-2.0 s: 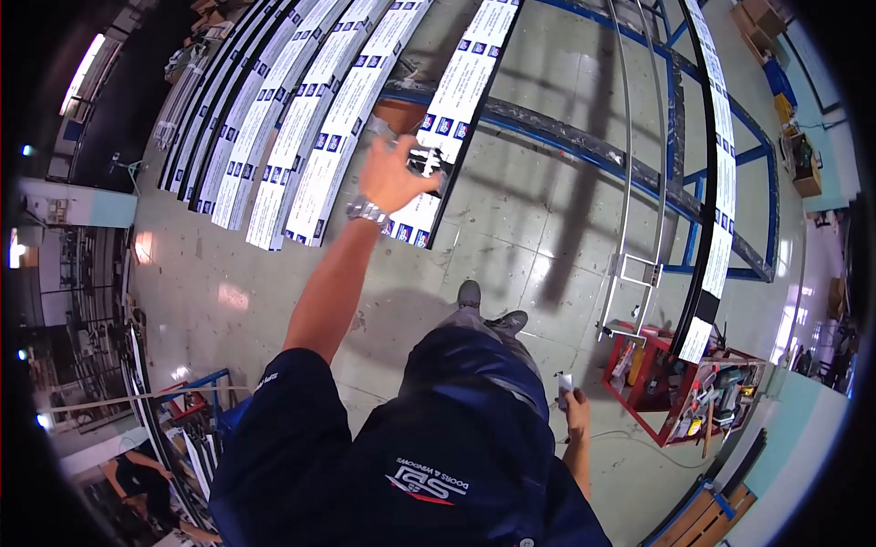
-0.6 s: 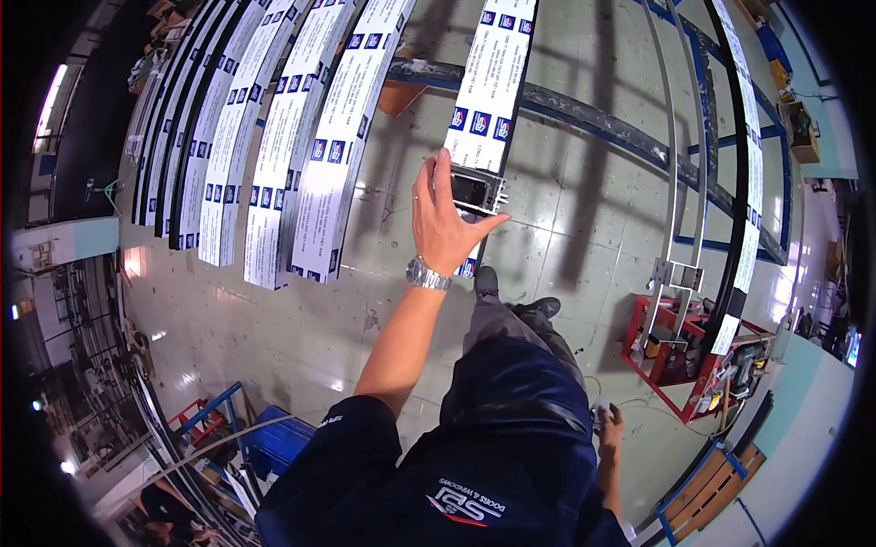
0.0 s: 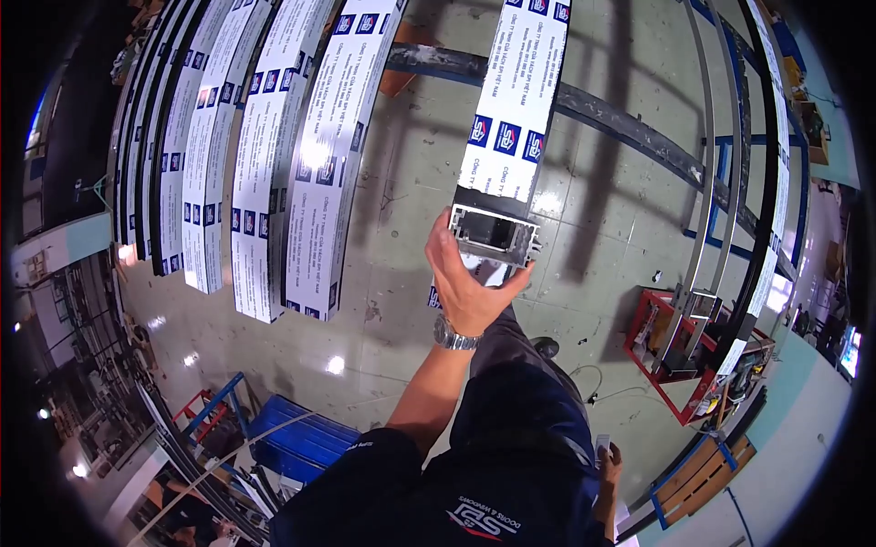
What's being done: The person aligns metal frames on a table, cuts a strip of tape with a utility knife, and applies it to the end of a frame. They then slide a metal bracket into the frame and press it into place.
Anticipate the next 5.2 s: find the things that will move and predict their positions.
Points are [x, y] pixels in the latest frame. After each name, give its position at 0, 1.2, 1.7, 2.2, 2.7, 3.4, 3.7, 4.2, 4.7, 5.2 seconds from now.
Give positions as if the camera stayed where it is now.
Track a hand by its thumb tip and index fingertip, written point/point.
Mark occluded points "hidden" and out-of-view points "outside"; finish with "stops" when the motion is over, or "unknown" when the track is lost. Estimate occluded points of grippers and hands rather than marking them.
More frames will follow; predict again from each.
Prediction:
hollow silver aluminium profile offcut: [493, 235] [505, 319] [650, 435] [721, 456] [736, 463] [726, 384] [731, 372] hidden hidden hidden
small grey metal bracket: [602, 447] [612, 428] [618, 434] hidden hidden [644, 460] [668, 451] [713, 428] [758, 381] [760, 346]
left hand: [523, 260]/[444, 225] [536, 336]/[451, 313] [648, 429]/[648, 446] [704, 470]/[737, 444] [729, 471]/[747, 442] [721, 392]/[725, 376] [725, 381]/[731, 362] [721, 420]/[721, 407] [730, 349]/[739, 326] [744, 348]/[767, 329]
right hand: [601, 449]/[608, 443] [608, 434]/[608, 429] [614, 436]/[615, 430] [612, 442]/[613, 435] [627, 423]/[629, 410] [646, 455]/[642, 453] [649, 461]/[648, 458] [709, 431]/[710, 423] [749, 383]/[762, 368] [747, 348]/[768, 328]

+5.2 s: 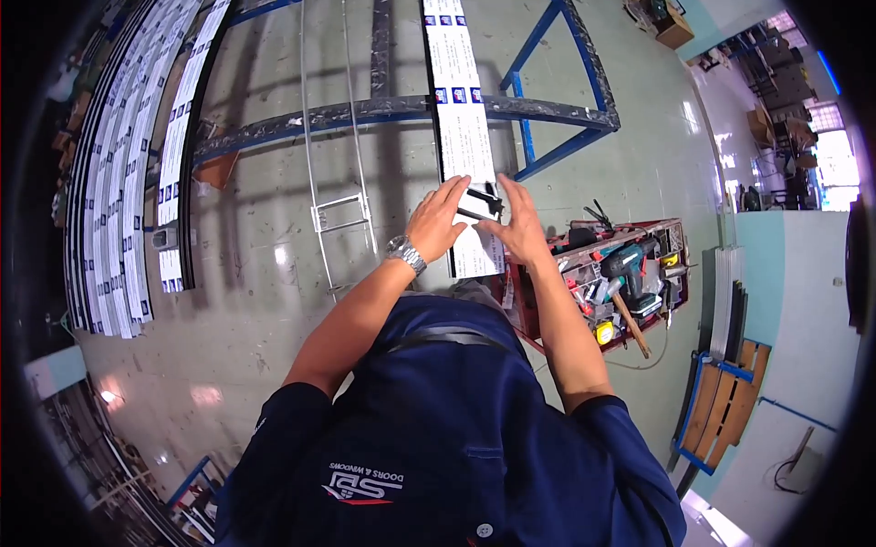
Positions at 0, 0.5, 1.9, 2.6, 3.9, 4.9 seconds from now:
long ladder-like metal rod jig: [328, 109] [328, 109] [328, 109] [328, 109] [322, 34] [323, 43]
left hand: [463, 222]/[468, 177] [466, 218]/[464, 189] [477, 218]/[485, 178] [374, 207]/[371, 213] [336, 262]/[330, 264] [336, 264]/[330, 262]
right hand: [486, 223]/[502, 178] [493, 218]/[500, 186] [498, 227]/[507, 201] [524, 256]/[525, 266] [482, 227]/[490, 219] [482, 229]/[490, 218]

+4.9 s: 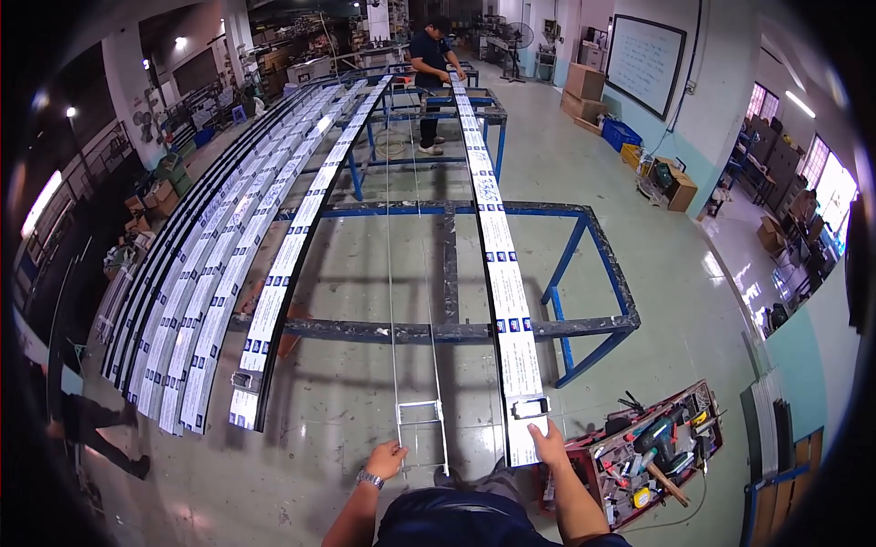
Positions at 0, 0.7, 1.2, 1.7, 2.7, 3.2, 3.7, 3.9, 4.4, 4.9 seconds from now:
long ladder-like metal rod jig: [408, 267] [410, 267] [409, 282] [408, 304] [410, 311] stops
left hand: [408, 450]/[401, 447] [408, 450]/[402, 446] [405, 454]/[401, 449] [405, 455]/[405, 451] [457, 433]/[455, 422] [524, 419]/[526, 389] [521, 421]/[525, 391] [524, 426]/[502, 388] [488, 464]/[480, 470] [474, 494]/[463, 506]
right hand: [531, 428]/[537, 420] [531, 427]/[537, 420] [530, 427]/[536, 419] [536, 423]/[538, 419] [538, 423]/[542, 415] [541, 447]/[549, 430] [587, 466]/[590, 451] [588, 457]/[589, 447] [556, 422]/[553, 411] [543, 429]/[546, 408]

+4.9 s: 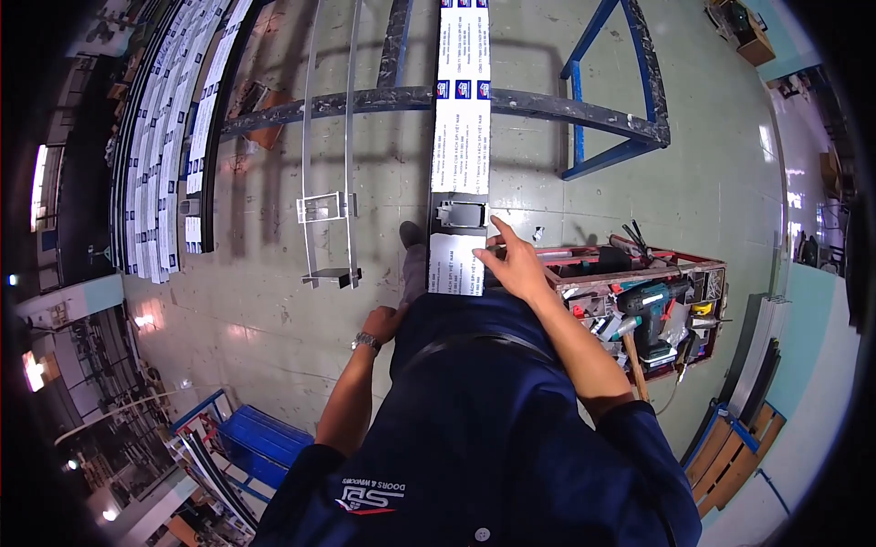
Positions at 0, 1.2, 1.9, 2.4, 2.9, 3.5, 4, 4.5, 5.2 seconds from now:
left hand: [406, 310]/[397, 320] [456, 246]/[431, 210] [462, 250]/[427, 210] [463, 251]/[426, 219] stops
right hand: [478, 252]/[496, 218] [478, 256]/[495, 209] [477, 256]/[497, 209] [470, 270]/[494, 231] stops

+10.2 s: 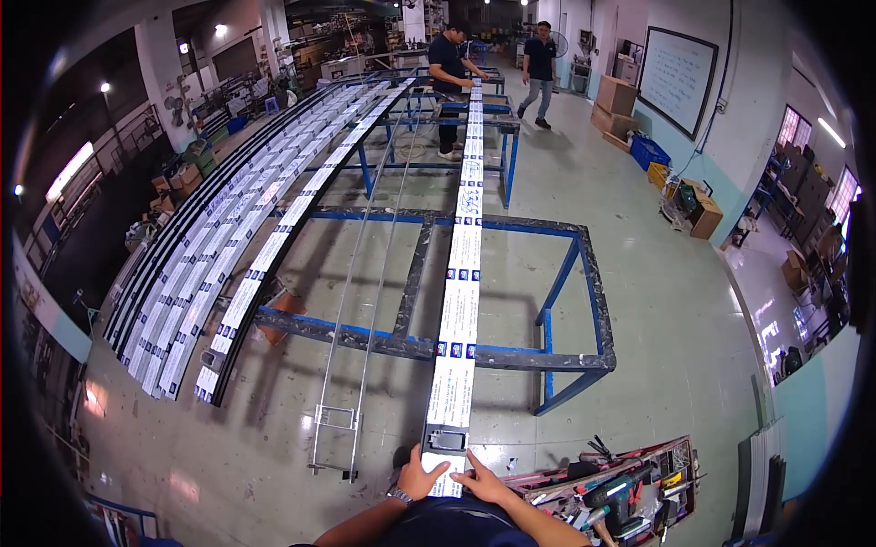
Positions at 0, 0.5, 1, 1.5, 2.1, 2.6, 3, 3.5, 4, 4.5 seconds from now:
small grey metal bracket: [448, 439] [447, 440] [447, 440] [446, 441] [448, 440] [444, 440] [443, 438] [379, 444] [362, 443] [370, 446]
right hand: [453, 478]/[471, 453] [453, 478]/[471, 453] [453, 478]/[470, 453] [453, 478]/[470, 453] [452, 464]/[475, 422] [454, 457]/[464, 432] [441, 453]/[459, 434] [385, 454]/[386, 455] [368, 454]/[367, 453] [376, 459]/[376, 455]

